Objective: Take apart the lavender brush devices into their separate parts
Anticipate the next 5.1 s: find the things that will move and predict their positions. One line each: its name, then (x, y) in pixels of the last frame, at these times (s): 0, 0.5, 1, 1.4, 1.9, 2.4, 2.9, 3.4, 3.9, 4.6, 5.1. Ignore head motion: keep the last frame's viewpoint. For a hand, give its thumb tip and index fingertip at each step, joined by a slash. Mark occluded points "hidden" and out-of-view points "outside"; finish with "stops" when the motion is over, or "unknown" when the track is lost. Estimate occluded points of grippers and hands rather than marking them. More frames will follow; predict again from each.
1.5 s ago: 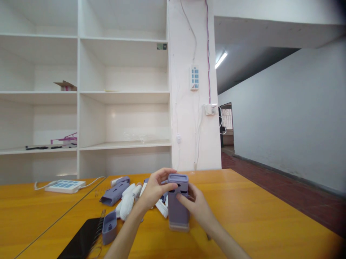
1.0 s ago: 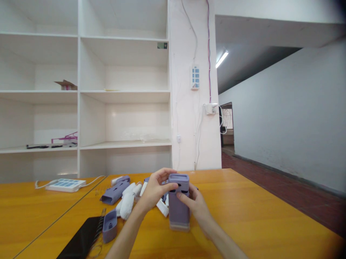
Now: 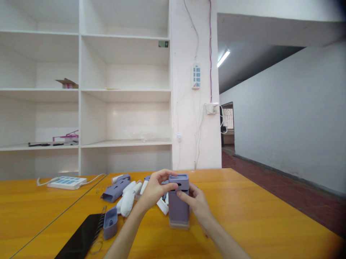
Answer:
left hand: (179, 186)/(178, 176) (179, 185)/(181, 178) (179, 185)/(183, 179) (180, 185)/(184, 179) (178, 187)/(182, 180) (186, 202)/(188, 174) (180, 194)/(184, 178) (180, 195)/(183, 178) (179, 197)/(181, 180) (175, 197)/(169, 173) (182, 229)/(182, 200)

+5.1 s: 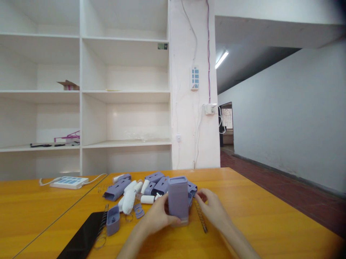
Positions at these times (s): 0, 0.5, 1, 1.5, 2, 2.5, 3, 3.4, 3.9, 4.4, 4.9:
lavender brush device body with clear base: (178, 204) (188, 209) (195, 215) (195, 214) (194, 215) (195, 214) (195, 217) stops
lavender end cap with recessed top: (178, 183) (189, 186) (196, 189) (195, 188) (195, 189) (196, 187) (196, 188) (197, 188) (196, 189) (191, 190) (191, 190)
white oval brush attachment: (160, 199) (160, 199) (160, 199) (162, 205) (166, 212) (168, 214) (168, 215) (177, 207) (186, 207) (187, 210) (186, 210)
left hand: (181, 223)/(181, 198) (198, 228)/(190, 208) (202, 234)/(187, 209) (163, 201)/(169, 201) (167, 219)/(168, 207) (171, 215)/(170, 206) (174, 212)/(172, 192) (183, 211)/(183, 191) (190, 218)/(184, 197) (190, 218)/(183, 200) (188, 218)/(183, 201)
right hand: (196, 193)/(195, 197) (184, 200)/(193, 177) (193, 192)/(191, 189) (192, 191)/(190, 189) (191, 193)/(190, 190) (192, 190)/(191, 188) (198, 190)/(195, 178) (196, 190)/(194, 181) (196, 192)/(195, 181) (194, 197)/(192, 183) (193, 198)/(191, 184)

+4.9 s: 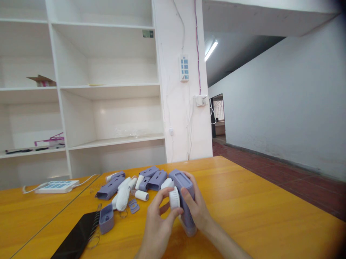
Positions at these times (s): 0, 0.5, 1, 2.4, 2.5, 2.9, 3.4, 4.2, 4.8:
left hand: (180, 208)/(174, 191) (181, 209)/(175, 189) (182, 210)/(176, 190) (181, 206)/(176, 187) (181, 205)/(176, 186) (181, 206)/(175, 187) (182, 206)/(174, 187) (181, 204)/(177, 188) (174, 188)/(176, 184)

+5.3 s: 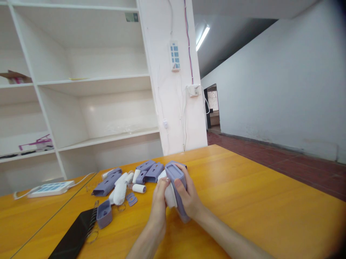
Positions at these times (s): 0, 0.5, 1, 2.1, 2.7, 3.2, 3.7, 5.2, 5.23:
lavender brush device body with clear base: (180, 194) (180, 195) (180, 195) (168, 189) (160, 194) (152, 199) stops
lavender end cap with recessed top: (175, 173) (175, 172) (175, 171) (167, 168) (161, 173) (152, 175) (156, 177) (152, 175) (152, 175)
white oval brush attachment: (170, 194) (171, 194) (170, 193) (169, 190) (169, 191) (163, 192) (165, 194) (162, 195) (162, 196)
left hand: (168, 178)/(173, 177) (168, 177)/(172, 180) (176, 196)/(168, 177) (179, 194)/(167, 180) (153, 187)/(157, 173) (148, 178)/(151, 167) (153, 182)/(155, 168) (149, 181)/(152, 169) (149, 181)/(152, 169)
right hand: (176, 179)/(174, 165) (177, 178)/(175, 166) (178, 175)/(174, 165) (172, 177)/(173, 164) (166, 187)/(169, 179) (162, 201)/(163, 178) (165, 205)/(165, 179) (165, 188)/(165, 180) (167, 182)/(166, 177)

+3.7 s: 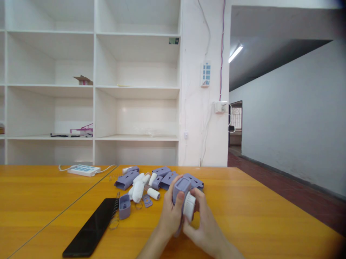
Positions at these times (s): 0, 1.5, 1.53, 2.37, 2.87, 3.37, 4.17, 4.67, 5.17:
lavender brush device body with clear base: (181, 209) (178, 208) (179, 209) (186, 214) (187, 210) (185, 209) (182, 206) (193, 195) (229, 184)
lavender end cap with recessed top: (183, 186) (179, 183) (179, 184) (186, 188) (187, 187) (185, 186) (180, 184) (193, 176) (229, 170)
white oval brush attachment: (189, 206) (187, 206) (188, 207) (194, 217) (195, 217) (190, 212) (186, 212) (196, 198) (228, 188)
left hand: (181, 190)/(182, 178) (177, 188)/(178, 178) (177, 189)/(178, 178) (182, 193)/(184, 181) (190, 197)/(189, 186) (183, 192)/(182, 182) (182, 185)/(179, 188) (184, 192)/(176, 175) (191, 202)/(192, 194)
right hand: (188, 218)/(191, 191) (191, 200)/(190, 192) (194, 195)/(191, 190) (194, 196)/(185, 187) (194, 199)/(187, 188) unknown

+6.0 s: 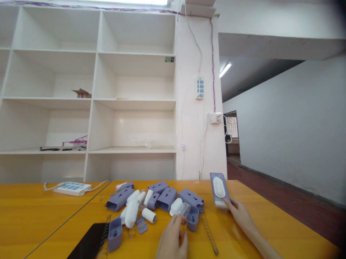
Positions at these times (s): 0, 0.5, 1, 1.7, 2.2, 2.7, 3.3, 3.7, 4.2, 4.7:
lavender brush device body with clear base: (220, 193) (223, 202) (227, 202) (225, 191) stops
lavender end cap with recessed top: (217, 176) (214, 191) (221, 191) (219, 181) stops
white oval brush attachment: (219, 187) (222, 193) (227, 196) (224, 184) stops
hollow lavender end cap: (192, 218) (192, 218) (192, 218) (192, 218) (192, 218) (192, 218) (192, 218) (192, 218) (197, 219) (204, 218)
left hand: (183, 237)/(188, 225) (184, 236)/(188, 225) (185, 235)/(189, 225) (184, 234)/(190, 225) (182, 233)/(188, 231) (163, 216)/(169, 214) (151, 219)/(154, 207) (153, 228)/(156, 208) (172, 228)/(178, 208) (177, 232)/(184, 216)
right hand: (226, 198)/(224, 201) (234, 201)/(234, 210) (227, 208)/(233, 206) (228, 214)/(227, 212) (206, 215)/(209, 223) (211, 219)/(206, 213) (213, 219)/(210, 213) (214, 217)/(210, 212) (198, 228)/(192, 214) (200, 221)/(204, 226)

